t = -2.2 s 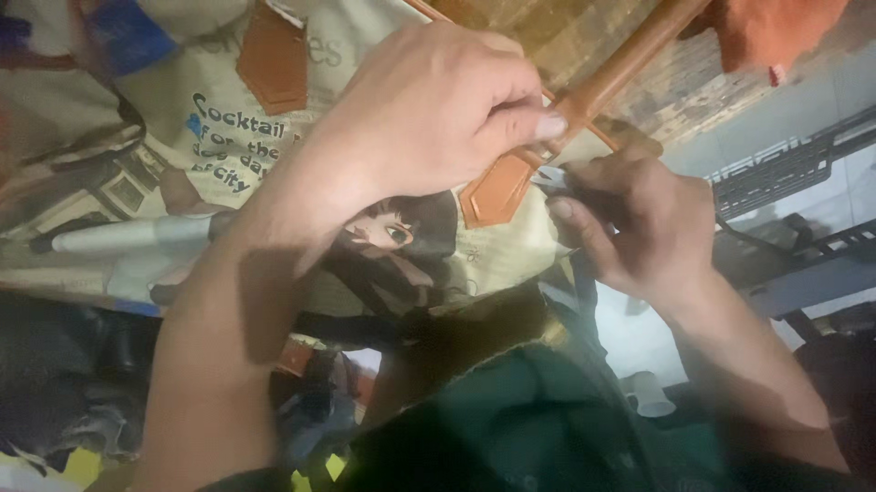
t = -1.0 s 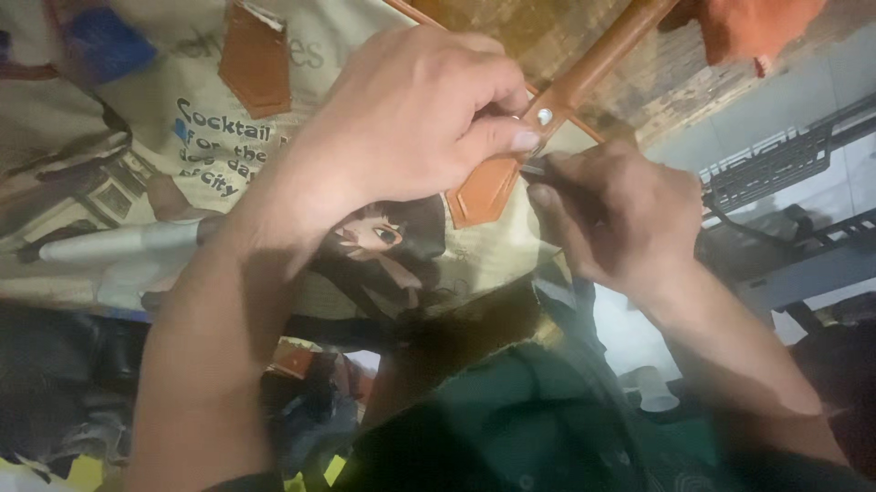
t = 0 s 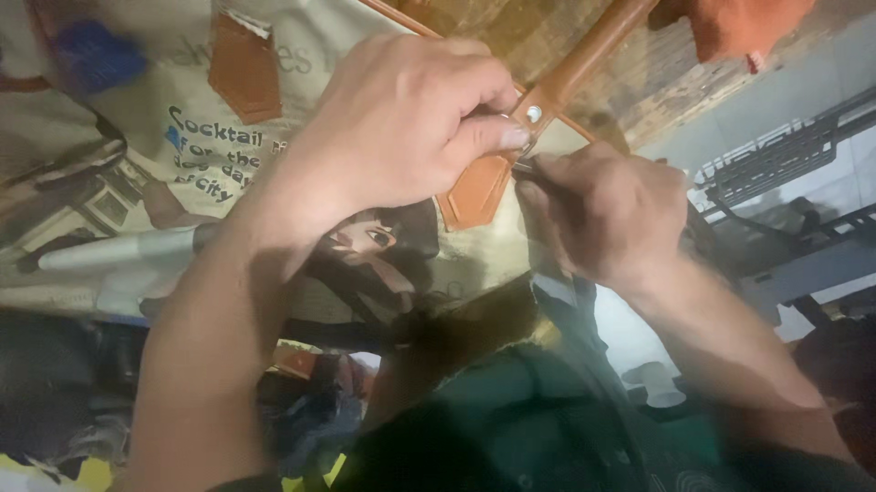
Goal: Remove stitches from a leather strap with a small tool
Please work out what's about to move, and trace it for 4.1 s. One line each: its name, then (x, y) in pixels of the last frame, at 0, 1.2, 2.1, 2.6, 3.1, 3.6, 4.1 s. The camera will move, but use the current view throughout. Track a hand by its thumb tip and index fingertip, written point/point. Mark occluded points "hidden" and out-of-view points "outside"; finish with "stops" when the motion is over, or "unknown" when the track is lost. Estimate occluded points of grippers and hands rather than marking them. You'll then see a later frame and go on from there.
right hand: (523, 177)/(539, 182) (524, 178)/(531, 175) (519, 177)/(533, 197) (531, 175)/(544, 206) (518, 188)/(547, 185) (523, 184)/(529, 188) (515, 185)/(539, 170)

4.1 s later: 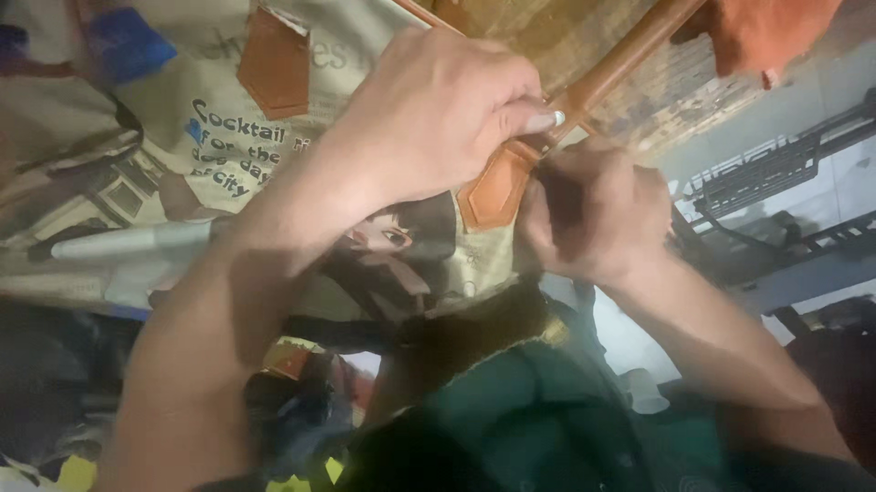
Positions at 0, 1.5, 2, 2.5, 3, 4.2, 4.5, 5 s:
printed cream handbag with brown leather straps: (294, 191) (308, 237) (313, 245) (303, 232) (304, 233) (293, 239) (297, 280) (265, 249)
small purple thread snips: (557, 183) (613, 177) (617, 144) (647, 149) (641, 138) (646, 181) (649, 226) (614, 187)
left hand: (552, 116)/(521, 118) (551, 235)/(510, 220) (533, 215)/(508, 206) (529, 210)/(498, 185) (509, 229)/(502, 179) (518, 322)/(495, 255) (633, 419)/(498, 290) (301, 377)/(226, 350)
right hand: (529, 189)/(554, 174) (557, 194)/(563, 201) (556, 160)/(573, 193) (580, 163)/(577, 168) (579, 156)/(589, 174) (621, 196)/(616, 163) (612, 251)/(600, 208) (566, 212)/(579, 190)

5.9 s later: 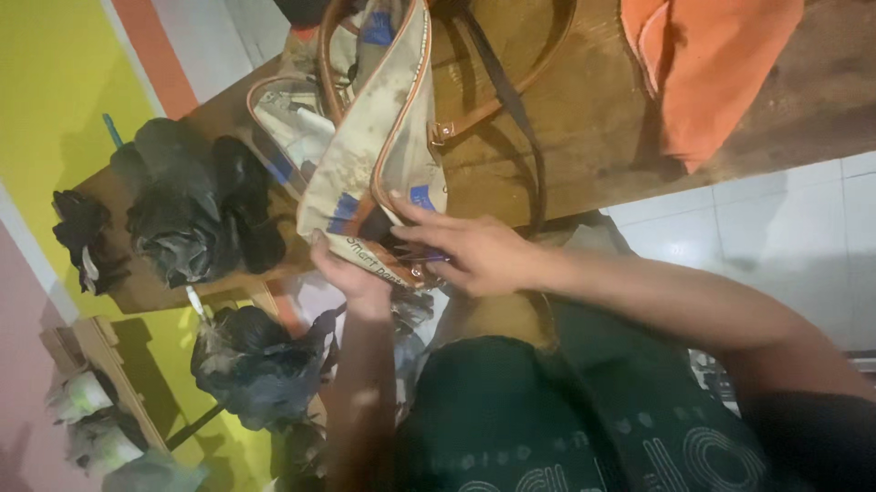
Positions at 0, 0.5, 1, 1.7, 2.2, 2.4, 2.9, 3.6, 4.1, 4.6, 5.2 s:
printed cream handbag with brown leather straps: (367, 148) (360, 147) (375, 144) (410, 152) (409, 147) (409, 146) (406, 141) (392, 137) (388, 141) (383, 139) (381, 141)
small purple thread snips: (427, 253) (428, 251) (513, 230) (595, 166) (603, 174) (604, 171) (573, 173) (527, 176) stops
left hand: (322, 231)/(341, 194) (337, 237)/(357, 194) (465, 279)/(419, 176) (509, 172)/(479, 142) (515, 170)/(505, 159) (513, 175)/(506, 165) (513, 170)/(508, 160) (506, 169)/(503, 158) (504, 170)/(502, 159) (497, 164)/(496, 155) (494, 161)/(495, 155)
right hand: (434, 263)/(396, 233) (442, 261)/(401, 230) (507, 238)/(486, 224) (557, 190)/(582, 164) (572, 184)/(590, 162) (570, 178)/(594, 159) (597, 172)/(600, 173) (530, 168)/(531, 202) (523, 172)/(526, 198) (523, 174)/(528, 202) (530, 173)/(527, 199)

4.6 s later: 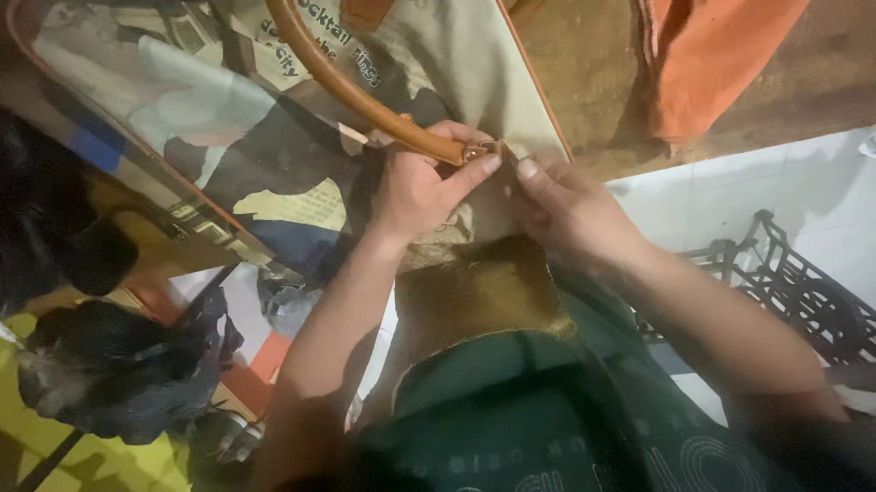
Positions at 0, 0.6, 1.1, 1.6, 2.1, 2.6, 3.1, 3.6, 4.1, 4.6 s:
printed cream handbag with brown leather straps: (312, 112) (310, 116) (312, 114) (317, 121) (327, 122) (340, 129) (344, 138) (338, 137) (343, 136) (336, 134)
small purple thread snips: (523, 169) (521, 170) (520, 169) (541, 144) (560, 122) (562, 132) (563, 142) (591, 130) (602, 124) (605, 119)
left hand: (496, 156)/(487, 139) (491, 152)/(487, 140) (490, 155)/(484, 144) (486, 163)/(479, 150) (486, 166)/(473, 169) (486, 169)/(480, 169) (500, 130)/(495, 122) (516, 173)/(509, 134) (535, 169)/(519, 134) (512, 168)/(510, 126)
right hand: (520, 164)/(526, 200) (524, 159)/(521, 195) (516, 151)/(538, 206) (543, 161)/(538, 174) (513, 128)/(574, 135) (560, 144)/(579, 129) (529, 155)/(533, 140) (542, 154)/(562, 133) (558, 146)/(575, 130) (558, 131)/(578, 111)

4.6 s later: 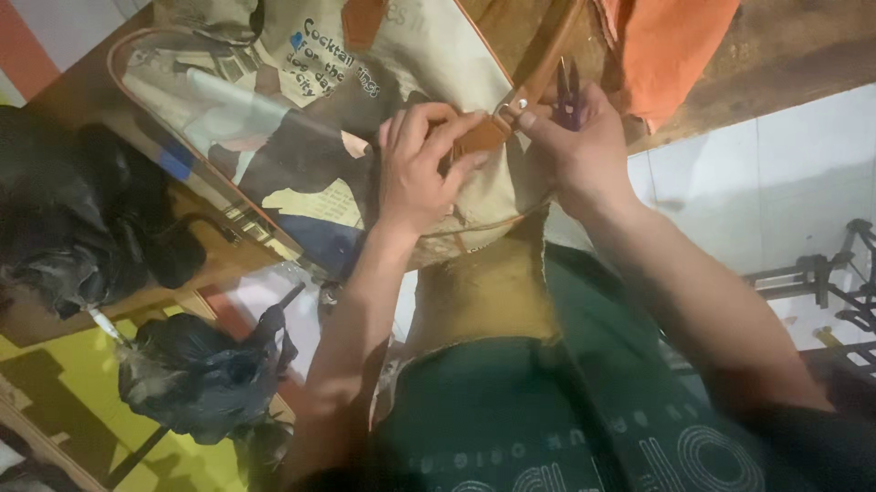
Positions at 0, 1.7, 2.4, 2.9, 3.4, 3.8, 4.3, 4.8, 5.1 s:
printed cream handbag with brown leather straps: (328, 130) (343, 128) (323, 133) (340, 119) (345, 117) (341, 117) (343, 117) (329, 115) (322, 119)
small purple thread snips: (567, 98) (569, 94) (538, 121) (563, 112) (569, 115) (571, 115) (569, 116) (562, 117) (533, 124)
left hand: (488, 153)/(479, 114) outside outside/(337, 3) outside outside outside outside outside (460, 123)/(478, 94)
right hand: (520, 113)/(545, 96) (516, 105)/(553, 97) (494, 134)/(518, 118) (520, 117)/(533, 117) (522, 122)/(540, 107) (524, 120)/(544, 112) (523, 120)/(544, 112) (511, 129)/(529, 109) (496, 135)/(508, 119)

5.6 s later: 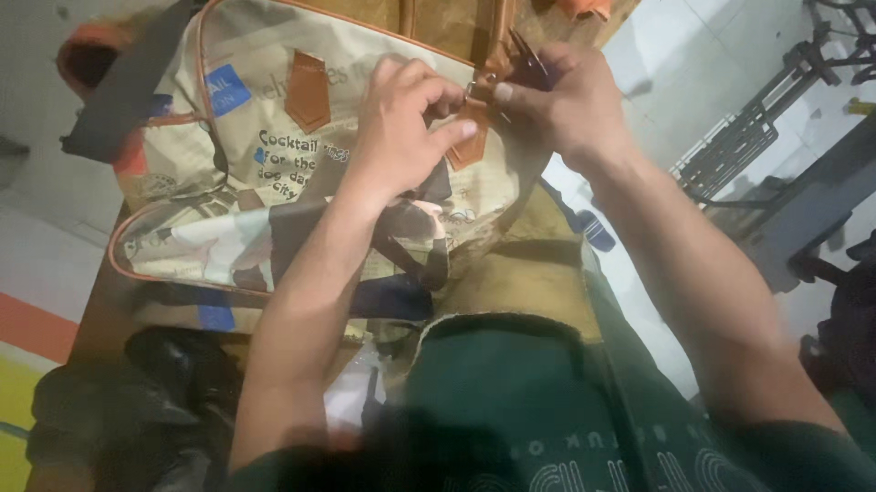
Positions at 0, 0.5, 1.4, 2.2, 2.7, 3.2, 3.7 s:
printed cream handbag with brown leather straps: (328, 184) (327, 185) (326, 186) (328, 177) (331, 178) (323, 192) (319, 154)
small purple thread snips: (531, 64) (519, 74) (513, 74) (512, 69) (602, 63) outside outside
left hand: (477, 127)/(460, 107) (476, 135)/(459, 108) (472, 138)/(452, 109) (456, 146)/(475, 130) (451, 152)/(479, 119) (457, 154)/(470, 128) (496, 5)/outside
right hand: (491, 92)/(498, 79) (502, 100)/(503, 83) (492, 98)/(501, 85) (491, 92)/(500, 77) (587, 71)/(588, 46) outside outside

